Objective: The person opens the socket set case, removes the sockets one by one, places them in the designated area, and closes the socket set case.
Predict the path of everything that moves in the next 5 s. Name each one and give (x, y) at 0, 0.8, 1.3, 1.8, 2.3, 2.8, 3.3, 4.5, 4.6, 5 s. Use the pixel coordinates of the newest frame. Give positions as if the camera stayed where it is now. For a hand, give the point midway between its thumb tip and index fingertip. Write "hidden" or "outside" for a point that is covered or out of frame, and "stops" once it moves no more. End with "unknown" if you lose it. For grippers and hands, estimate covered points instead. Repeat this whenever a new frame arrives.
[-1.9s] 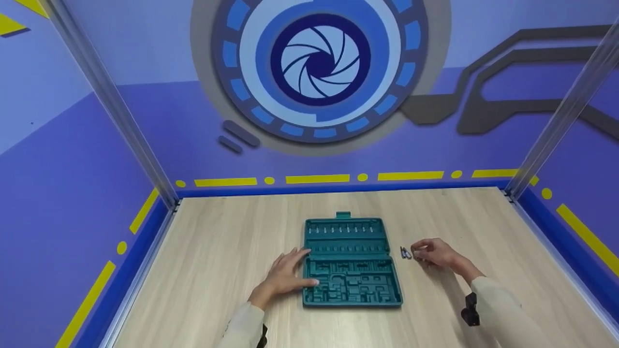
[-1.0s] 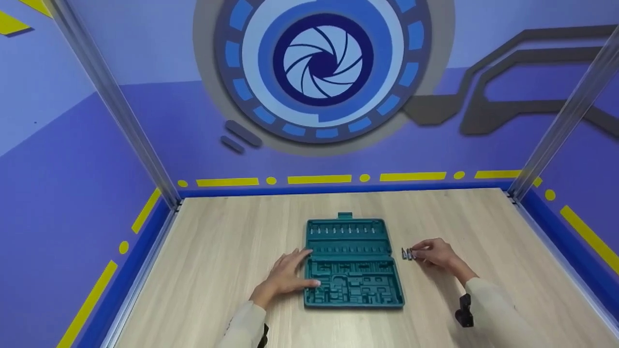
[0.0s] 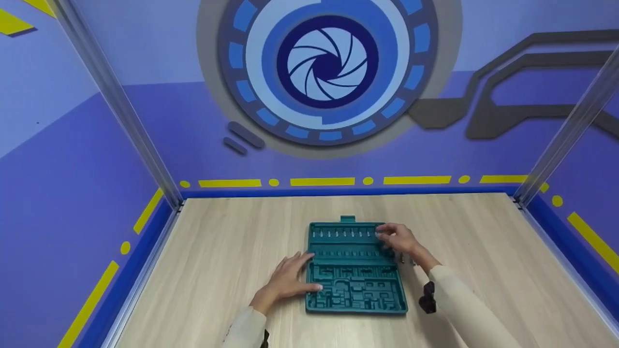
small silver bit socket: (376, 234) (375, 233) (376, 232) (375, 233) (376, 229) (384, 225) (399, 233) (426, 257) (426, 258) (421, 260)
right hand: (383, 236) (378, 238) (380, 236) (377, 235) (377, 231) (384, 226) (400, 233) (428, 260) stops

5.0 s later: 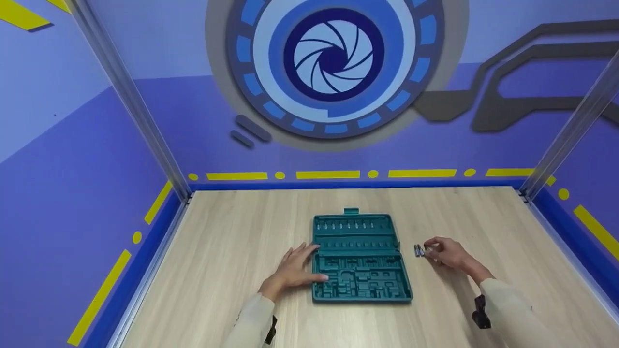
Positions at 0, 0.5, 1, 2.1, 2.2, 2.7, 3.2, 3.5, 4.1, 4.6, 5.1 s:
right hand: (429, 253) (430, 251) (403, 246) (417, 254) (417, 253) (417, 247) (384, 233) (376, 232) (374, 230) (372, 230) (381, 220)

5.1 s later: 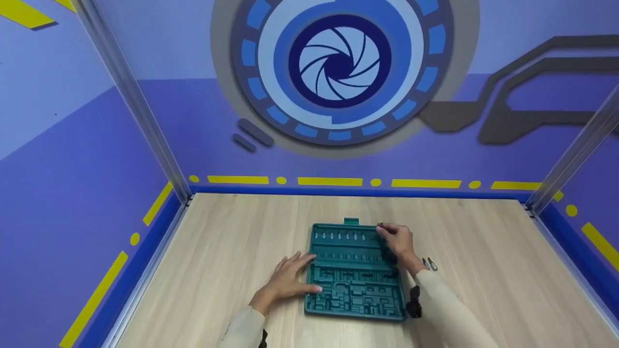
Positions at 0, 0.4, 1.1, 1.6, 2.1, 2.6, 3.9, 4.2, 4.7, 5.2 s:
small silver bit socket: (379, 228) (400, 237) (435, 260) (434, 264) (432, 265) (437, 266) stops
right hand: (382, 230) (403, 236) (438, 262) (437, 265) (433, 267) (431, 252) (366, 237) stops

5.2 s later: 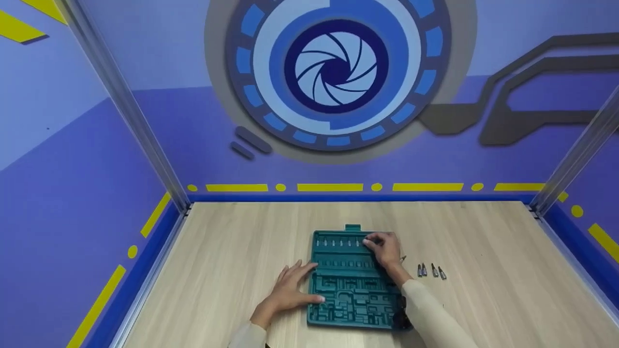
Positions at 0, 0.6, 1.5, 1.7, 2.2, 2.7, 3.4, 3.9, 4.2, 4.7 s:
small silver bit socket: (403, 259) (403, 259) (403, 259) (403, 259) (403, 259) (403, 259) (403, 260) (405, 267) (411, 269) (413, 269)
small silver bit socket: (366, 241) (372, 240) (438, 258) (448, 263) (449, 272) (448, 272) hidden hidden hidden hidden
right hand: (370, 244) (378, 238) (440, 264) (453, 271) (453, 276) (452, 275) (408, 259) (407, 265) (412, 268) (410, 258)

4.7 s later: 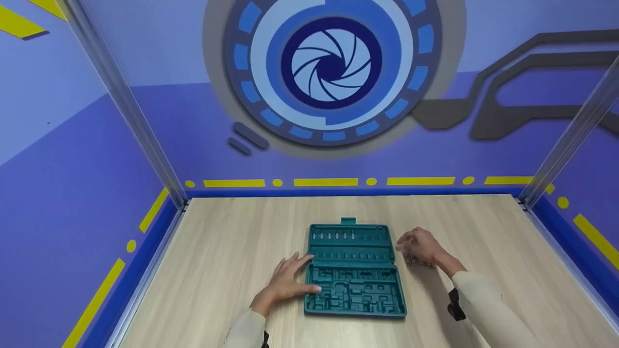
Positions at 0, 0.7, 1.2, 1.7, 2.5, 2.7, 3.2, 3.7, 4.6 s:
small silver bit socket: (353, 236) (353, 236) (353, 235) (352, 235) (358, 228) (365, 230) (385, 237) (425, 245) (447, 263)
right hand: (403, 249) (359, 236) (357, 236) (357, 237) (361, 231) (370, 230) (388, 238) (427, 250) (451, 264)

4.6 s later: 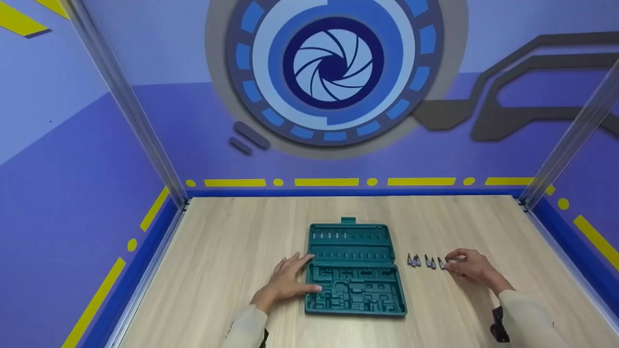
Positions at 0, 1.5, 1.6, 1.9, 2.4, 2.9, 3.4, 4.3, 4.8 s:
small silver bit socket: (345, 235) (345, 235) (345, 235) (345, 235) (343, 236) (342, 236) (347, 228) (429, 242) (456, 255)
right hand: (451, 265) (397, 231) (381, 230) (360, 228) (348, 234) (344, 237) (348, 230) (431, 238) (454, 254)

